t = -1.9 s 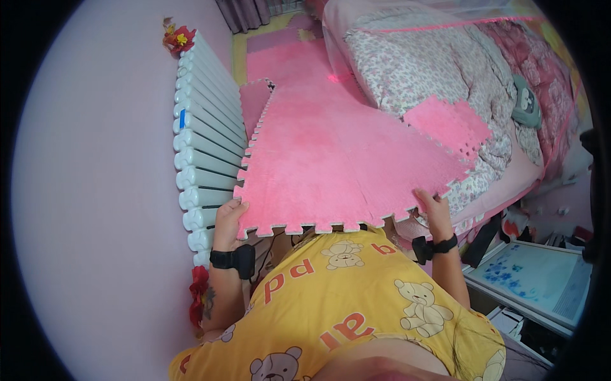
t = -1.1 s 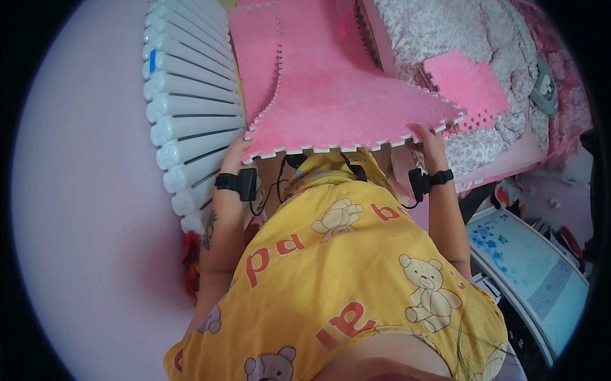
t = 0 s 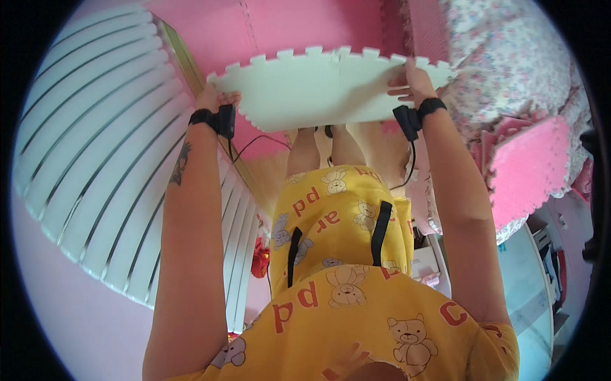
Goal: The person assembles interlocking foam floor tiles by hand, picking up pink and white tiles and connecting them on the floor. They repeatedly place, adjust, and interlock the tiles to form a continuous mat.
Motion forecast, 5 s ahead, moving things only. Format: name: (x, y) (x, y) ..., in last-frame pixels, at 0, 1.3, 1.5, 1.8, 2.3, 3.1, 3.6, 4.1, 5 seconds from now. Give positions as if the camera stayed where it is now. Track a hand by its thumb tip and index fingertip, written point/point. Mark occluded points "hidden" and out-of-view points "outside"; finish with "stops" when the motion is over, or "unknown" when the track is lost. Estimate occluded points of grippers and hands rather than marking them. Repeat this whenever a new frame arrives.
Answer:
large pink and white foam mat: (325, 88) (323, 92) (326, 94) (328, 88) (324, 77) outside (307, 32) (310, 33) outside
small pink foam mat section: hidden hidden hidden hidden (190, 7) (190, 7) (190, 7) (190, 7) outside
left hand: (212, 74)/(228, 84) (279, 117)/(266, 121) (273, 118)/(265, 122) (261, 132)/(258, 132) (232, 116)/(232, 112) outside (248, 42)/(219, 42) (240, 46)/(241, 57) outside
right hand: (409, 56)/(396, 76) (376, 115)/(371, 118) (379, 112)/(371, 117) (393, 121)/(393, 130) (407, 108)/(401, 114) outside/(396, 0) (354, 37)/(362, 21) (392, 49)/(395, 62) outside

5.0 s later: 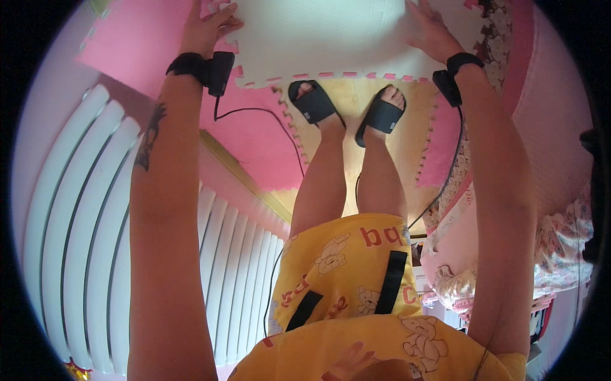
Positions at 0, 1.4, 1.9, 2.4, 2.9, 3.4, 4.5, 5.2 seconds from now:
large pink and white foam mat: (339, 36) (339, 19) (320, 42) stops
small pink foam mat section: (138, 43) hidden (343, 3) (344, 13) outside outside hidden hidden
long pink and white foam tile strip: (253, 133) (253, 133) (253, 133) (247, 123) (185, 147) (107, 234) (336, 35) (337, 63)
right hand: (408, 38)/(410, 6) (339, 53)/(340, 28) (405, 9)/(416, 3) (361, 0)/(369, 8) (375, 16)/(384, 18) (315, 180)/(310, 121) (415, 41)/(407, 44) (419, 73)/(407, 78)

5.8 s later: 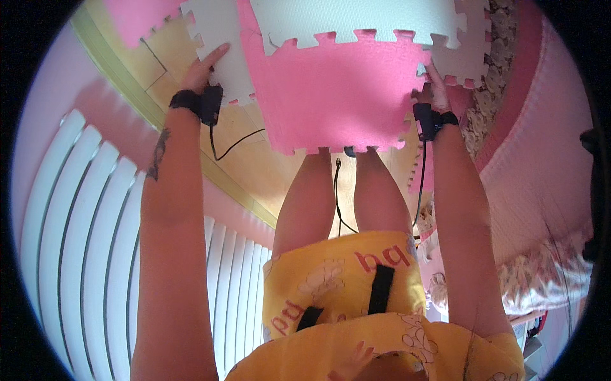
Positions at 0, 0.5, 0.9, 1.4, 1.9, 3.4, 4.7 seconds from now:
large pink and white foam mat: (348, 48) (506, 103) hidden hidden outside hidden hidden
long pink and white foam tile strip: (339, 71) (323, 117) (221, 4) hidden hidden hidden hidden
pink and white foam tile strip: (138, 17) (138, 17) (138, 17) (138, 17) (138, 17) (95, 43) (101, 16)
left hand: (227, 49)/(225, 55) (195, 157)/(206, 151) (113, 131)/(137, 122) unknown
right hand: (430, 62)/(417, 60) (454, 156)/(441, 145) outside unknown

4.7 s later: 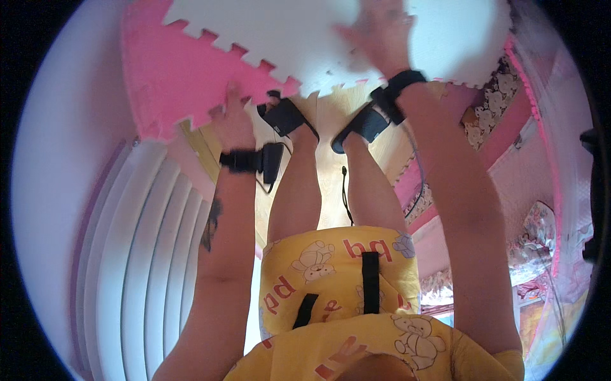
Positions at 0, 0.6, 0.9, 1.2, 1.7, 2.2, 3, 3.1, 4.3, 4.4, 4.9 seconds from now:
large pink and white foam mat: (439, 43) (439, 43) (439, 43) (439, 43) (384, 48) (390, 70) (497, 283) (497, 293) (479, 299) (488, 300) (466, 342)
pink and white foam tile strip: (234, 57) outside (321, 6) (303, 23) (302, 29) (322, 34) (402, 334) (406, 351) outside outside outside
left hand: (230, 91)/(229, 89) (420, 84)/(442, 49) (322, 60)/(342, 38) (294, 36)/(270, 1) outside outside (274, 360)/(257, 299) outside/(261, 325) unknown
right hand: (347, 26)/outside (381, 70)/(381, 46) (393, 101)/(392, 100) (414, 94)/(405, 98) (426, 79)/(412, 79) (444, 94)/(430, 87) (476, 224)/(463, 208) (476, 231)/(463, 214) (455, 301)/(459, 289) (458, 305)/(463, 293) (434, 357)/(440, 348)

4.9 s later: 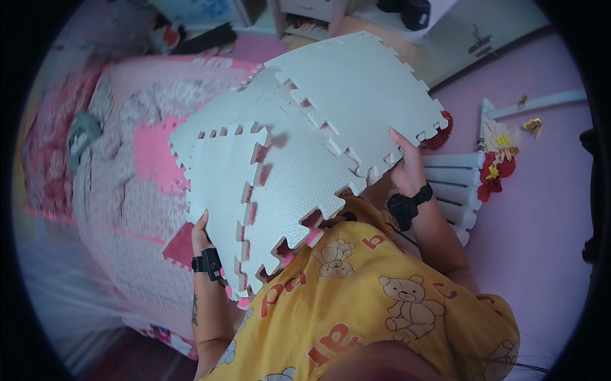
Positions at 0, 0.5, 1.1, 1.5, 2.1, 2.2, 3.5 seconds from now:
large pink and white foam mat: (305, 162) (312, 136) (334, 112) (337, 145) (342, 210) (341, 207) (409, 186)
pink and white foam tile strip: (227, 195) (231, 182) (251, 202) (249, 249) (243, 285) (243, 280) (388, 141)
left hand: (204, 211)/(213, 206) (217, 205)/(228, 199) (247, 185)/(258, 182) (239, 204)/(249, 202) (245, 215)/(256, 216) (251, 210)/(262, 212) (383, 130)/(384, 140)
right hand: (393, 132)/(391, 125) (406, 126)/(402, 117) (415, 159)/(425, 142) (398, 233)/(407, 218) (387, 309)/(391, 299) (386, 308)/(392, 299) (412, 244)/(415, 254)

